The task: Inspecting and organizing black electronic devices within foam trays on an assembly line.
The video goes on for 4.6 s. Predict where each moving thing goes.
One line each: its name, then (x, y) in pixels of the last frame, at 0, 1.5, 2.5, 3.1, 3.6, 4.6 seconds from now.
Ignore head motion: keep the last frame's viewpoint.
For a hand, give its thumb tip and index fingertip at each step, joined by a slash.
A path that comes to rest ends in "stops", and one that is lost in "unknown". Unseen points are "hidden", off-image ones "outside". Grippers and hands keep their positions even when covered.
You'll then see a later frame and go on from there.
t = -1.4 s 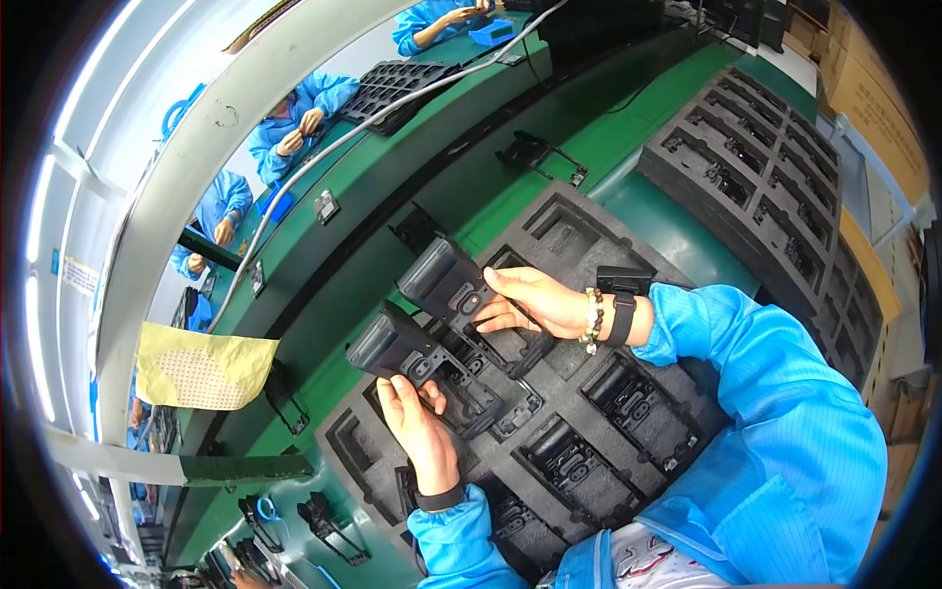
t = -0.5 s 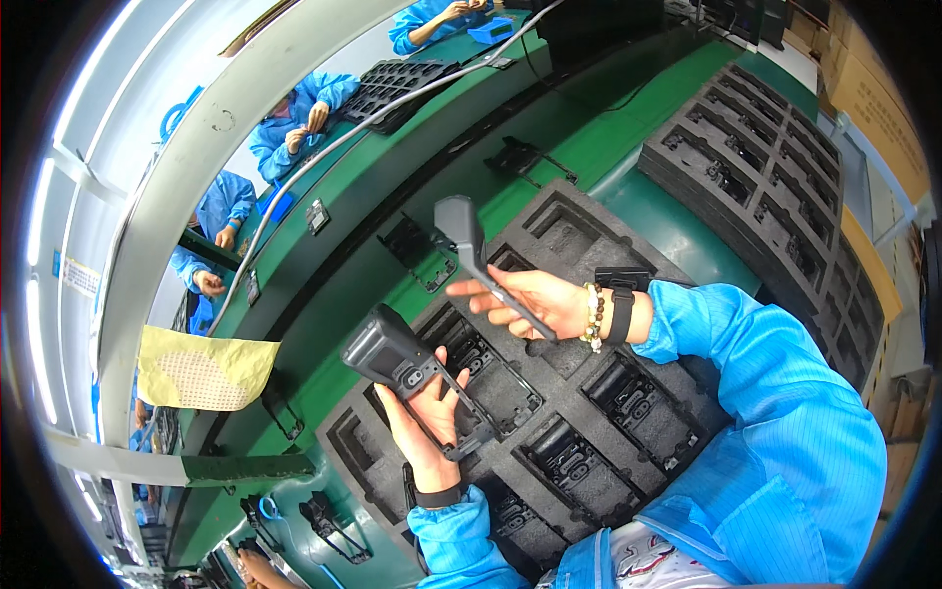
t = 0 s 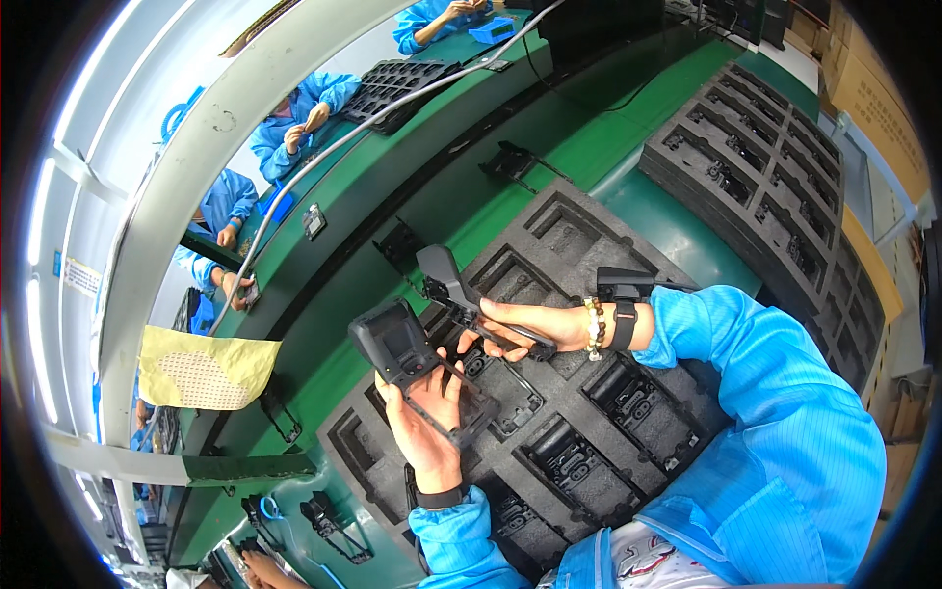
black plastic device housing: (471, 302) (456, 315) (486, 394) (516, 187) (575, 118) (585, 129)
black plastic device housing: (412, 364) (415, 371) (427, 420) (408, 384) (406, 375) (410, 375)
left hand: (391, 387)/(386, 350) (465, 404)/(390, 357) (487, 420)/(404, 372) (437, 413)/(372, 355) (444, 404)/(391, 348) (445, 407)/(389, 347)
right hand: (478, 308)/(460, 348) (496, 382)/(460, 291) (519, 377)/(457, 350) (518, 149)/(523, 184) (583, 95)/(566, 102) (605, 116)/(607, 114)

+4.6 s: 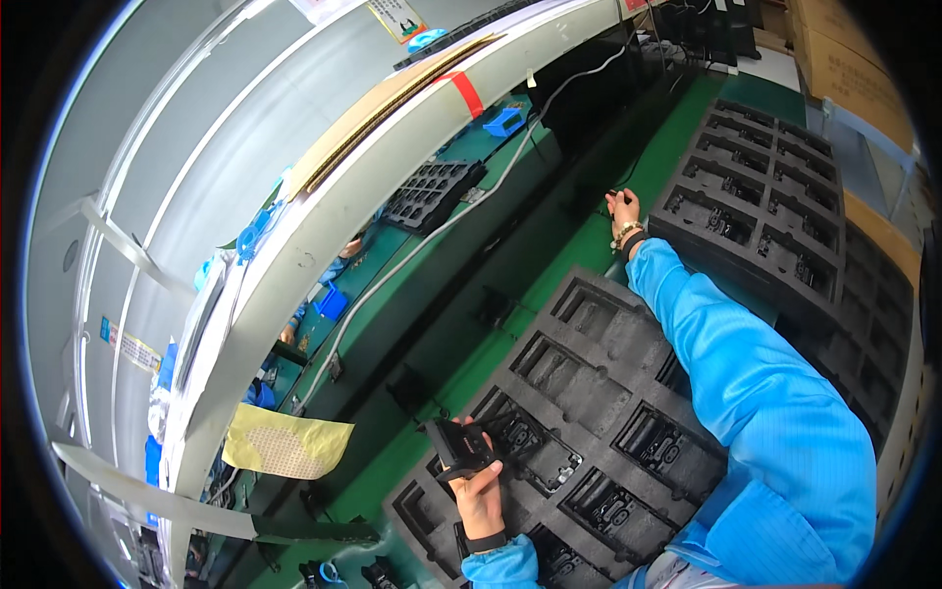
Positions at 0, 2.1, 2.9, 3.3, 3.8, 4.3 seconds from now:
black plastic device housing: (606, 203) (563, 239) stops
black plastic device housing: (468, 446) (465, 440) (470, 435) (484, 461) (482, 464) (468, 468)
left hand: (500, 471)/(449, 424) (501, 462)/(446, 421) (480, 443)/(465, 426) (422, 465)/(442, 419) (418, 462)/(435, 427) (432, 451)/(430, 437)
right hand: (621, 186)/(624, 183) (576, 240)/(589, 208) (525, 462)/(500, 442) (534, 462)/(509, 467) (528, 457)/(520, 464) (551, 422)/(533, 405)

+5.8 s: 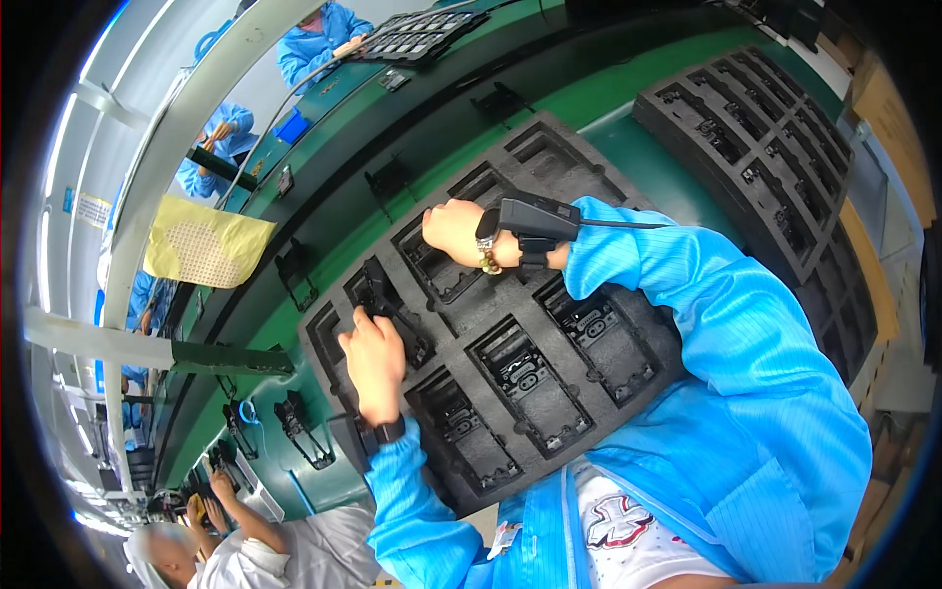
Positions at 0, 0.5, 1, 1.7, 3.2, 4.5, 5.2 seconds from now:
black plastic device housing: (387, 306) (371, 287) (360, 261) (376, 276) (406, 266) (368, 263) (386, 256)
black plastic device housing: (431, 258) (431, 183) (448, 188) (431, 198) (434, 200) (437, 180) (434, 191)
left hand: (377, 319)/(359, 311) (396, 295)/(368, 297) (355, 271)/(336, 247) (334, 281)/(371, 252) (431, 264)/(369, 249) (360, 266)/(366, 253) (377, 266)/(379, 259)
right hand: (453, 239)/(445, 231) (444, 186)/(419, 155) (459, 204)/(440, 173) (458, 203)/(433, 204) (458, 244)/(434, 208) (472, 176)/(452, 198) (466, 187)/(443, 202)

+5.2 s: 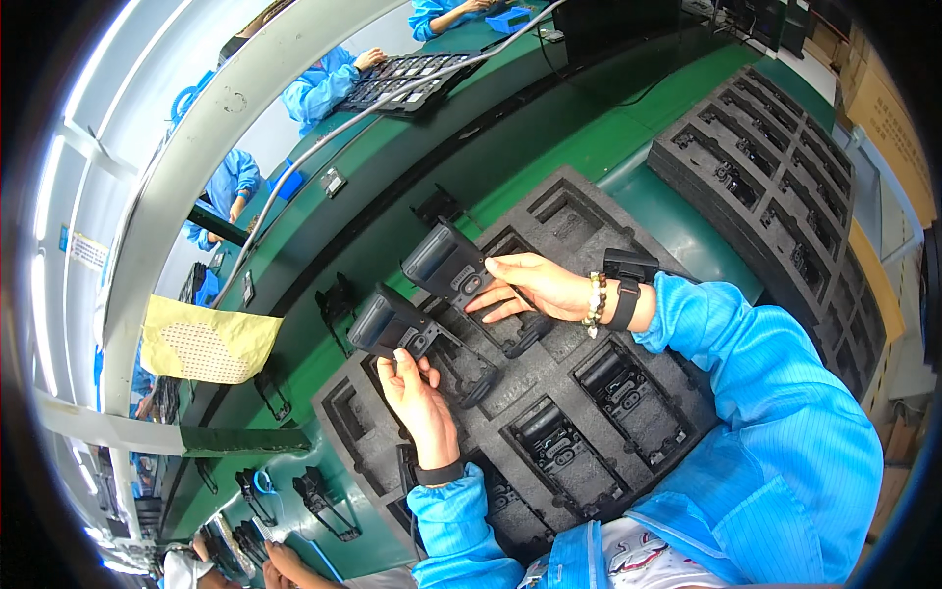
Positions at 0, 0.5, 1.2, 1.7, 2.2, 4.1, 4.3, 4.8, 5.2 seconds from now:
black plastic device housing: (408, 339) (405, 339) (425, 328) (413, 384) (416, 385) (436, 349) (434, 351) (392, 348) (393, 346)
black plastic device housing: (464, 280) (506, 255) (461, 279) (475, 329) (479, 295) (587, 118) stops
left hand: (400, 350)/(400, 341) (377, 360)/(405, 323) (448, 356)/(394, 327) (476, 399)/(397, 334) (479, 393)/(401, 338) (472, 363)/(418, 312) (475, 360)/(421, 312) (390, 354)/(392, 337) (383, 353)/(401, 338)
right hand: (491, 263)/(466, 277) (494, 248)/(463, 282) (483, 324)/(462, 286) (514, 374)/(462, 298) (498, 364)/(460, 291) (564, 120)/(601, 105) (568, 110)/(596, 93) (484, 366)/(453, 336) (484, 366)/(460, 342)

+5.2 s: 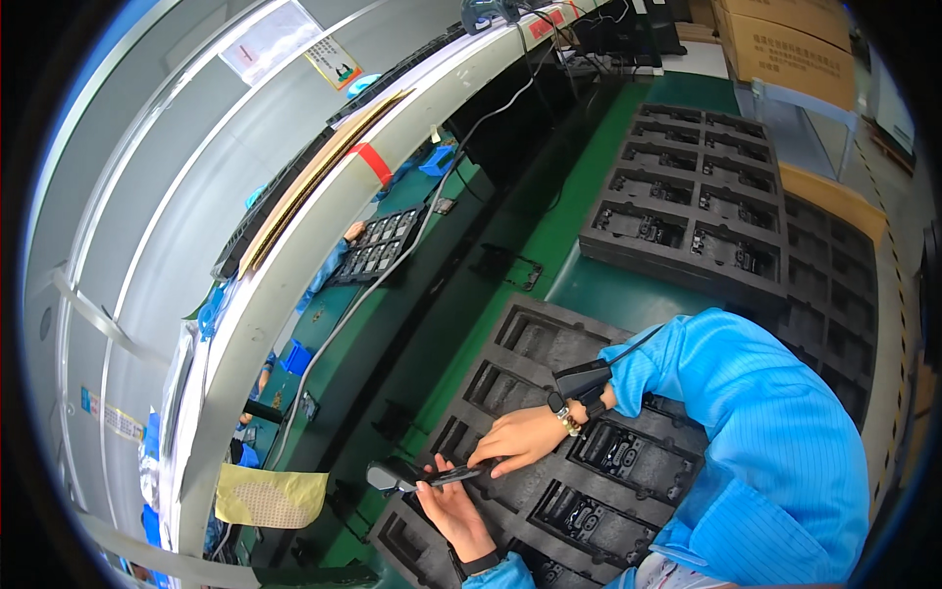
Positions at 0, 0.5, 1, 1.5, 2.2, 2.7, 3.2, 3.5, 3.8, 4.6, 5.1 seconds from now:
black plastic device housing: (417, 476) (467, 304) (612, 138) (581, 168) (574, 169) (568, 181) (559, 198) stops
black plastic device housing: (667, 408) (667, 408) (667, 408) (667, 408) (667, 408) (667, 408) (667, 408) (667, 408) (620, 426) (637, 407) (442, 412)
black plastic device housing: hidden hidden hidden hidden hidden hidden hidden outside outside outside (399, 484)
left hand: (415, 485)/(428, 471) (443, 472)/(425, 463) (450, 464)/(423, 463) (472, 462)/(429, 458) (473, 460)/(428, 456) (473, 456)/(431, 449) (486, 468)/(469, 452) (518, 583)/(476, 573) outside outside (419, 502)/(385, 472)
right hand: (498, 474)/(475, 462) (526, 268)/(523, 278) (635, 140)/(637, 136) (573, 168)/(574, 165) (581, 162)/(577, 166) (567, 134)/(562, 139) (654, 366)/(629, 340) (687, 368)/(663, 341) (675, 353)/(661, 345) (677, 324)/(655, 320) (462, 415)/(426, 378)

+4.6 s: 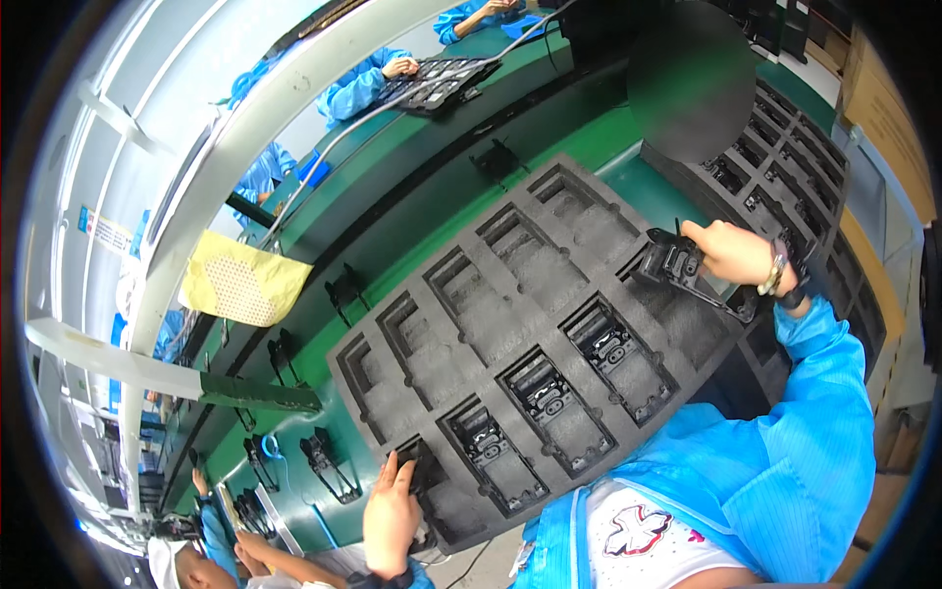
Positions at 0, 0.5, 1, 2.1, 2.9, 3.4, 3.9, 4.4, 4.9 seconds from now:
black plastic device housing: (686, 269) (463, 223) (475, 255) (468, 259) stops
black plastic device housing: (421, 474) (382, 294) (417, 297) (422, 299) stops
left hand: (402, 499)/(406, 463) (395, 321)/(371, 279) (427, 319)/(414, 284) (391, 312)/(416, 282) (385, 318)/(409, 289) (390, 311)/(411, 283) stops
right hand: (709, 254)/(691, 238) (475, 241)/(449, 194) (490, 268)/(464, 234) (485, 232)/(456, 249) (476, 239)/(448, 255) (477, 235)/(448, 252) (482, 233)/(456, 252) unknown

